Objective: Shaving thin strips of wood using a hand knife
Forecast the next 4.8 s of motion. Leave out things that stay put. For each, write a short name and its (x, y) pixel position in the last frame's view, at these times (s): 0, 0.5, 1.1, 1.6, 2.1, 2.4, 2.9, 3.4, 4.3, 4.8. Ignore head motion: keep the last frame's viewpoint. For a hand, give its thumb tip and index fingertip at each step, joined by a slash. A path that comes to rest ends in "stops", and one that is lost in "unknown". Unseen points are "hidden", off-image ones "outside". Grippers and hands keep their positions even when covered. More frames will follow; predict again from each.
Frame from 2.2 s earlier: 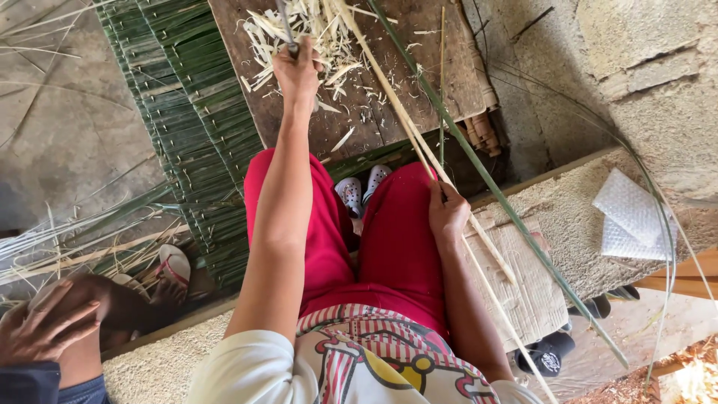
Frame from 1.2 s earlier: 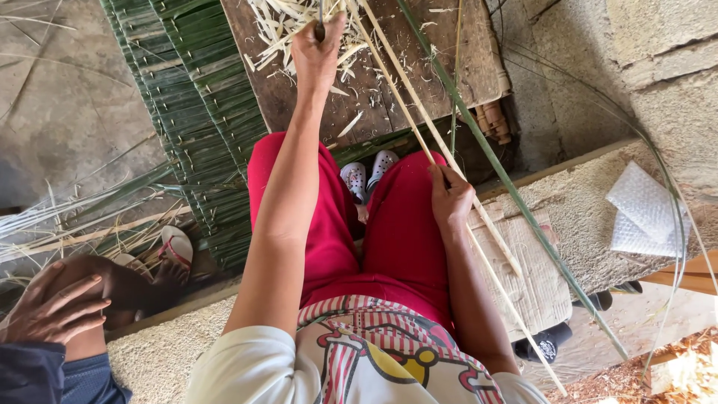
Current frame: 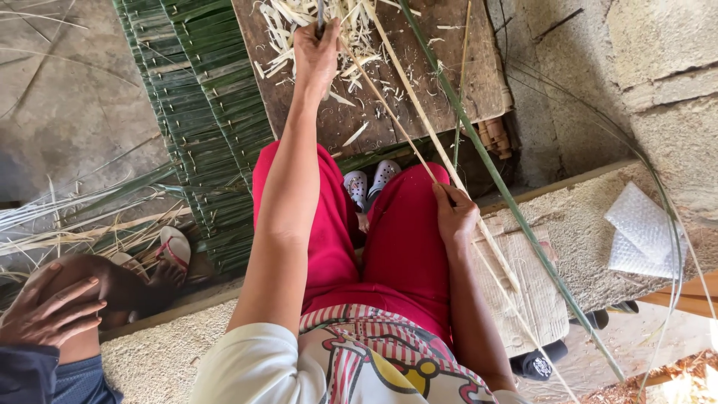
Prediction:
long-bladed knife: (321, 13) (311, 24) (335, 26) (337, 34) (406, 101) (393, 119) (396, 89) (404, 96) (405, 90) (376, 64)
thin pale wood strip: (426, 167) (436, 158) (455, 133) (432, 132) (415, 139) (412, 139) (418, 154) (420, 136) stops
left hand: (335, 23)/(341, 35) (320, 22)/(327, 40) (348, 45)/(344, 55) (349, 54)/(343, 43) (380, 119)/(357, 125) (407, 130)/(399, 131) (400, 114)/(396, 119) (379, 110)/(355, 122) (382, 104)/(364, 118) (365, 78)/(348, 91)
right hand: (437, 186)/(436, 183) (446, 181)/(445, 179) (463, 177)/(460, 194) (442, 159)/(432, 164) (417, 143)/(414, 144) (414, 145)/(414, 142) (422, 165)/(411, 170) (422, 146)/(423, 160) (422, 146)/(419, 155) (420, 147)/(417, 154)

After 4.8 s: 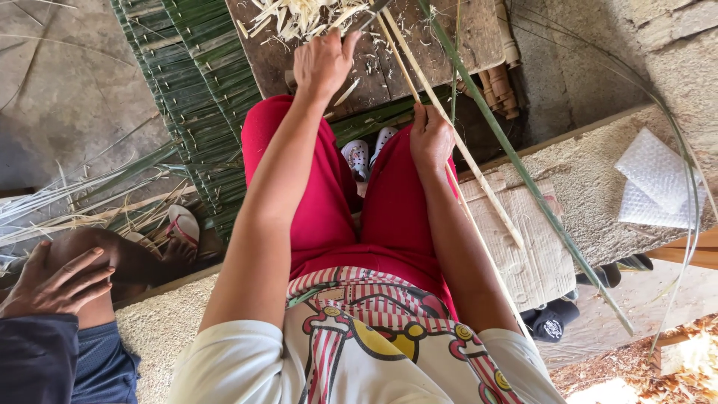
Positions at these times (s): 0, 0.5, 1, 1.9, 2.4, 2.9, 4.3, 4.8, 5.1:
long-bladed knife: (368, 17) (399, 44) (384, 30) (397, 37) (404, 47) (391, 33) (406, 44) (382, 31) (406, 45)
left hand: (357, 32)/(341, 50) (377, 58)/(357, 79) (366, 46)/(348, 67) (371, 52)/(349, 68) (379, 62)/(355, 78) (371, 51)/(352, 68) (378, 61)/(354, 78) (367, 44)/(348, 68) (379, 62)/(357, 80)

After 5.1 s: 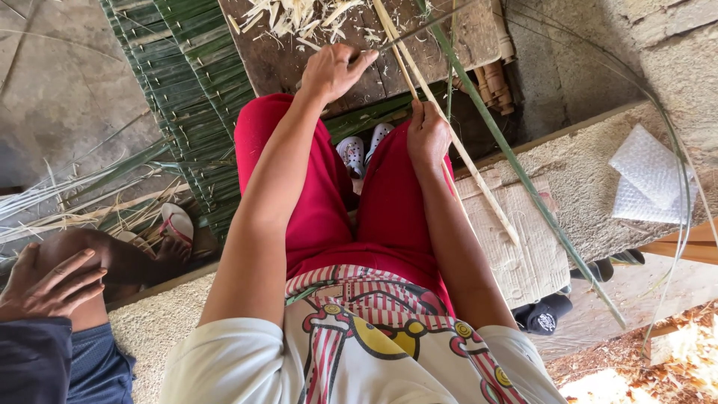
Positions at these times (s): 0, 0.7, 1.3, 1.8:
long-bladed knife: (402, 38) (370, 15) (407, 43) (393, 26)
left hand: (375, 55)/(352, 74) (352, 28)/(328, 50) (378, 57)/(349, 71) (367, 42)/(347, 63)

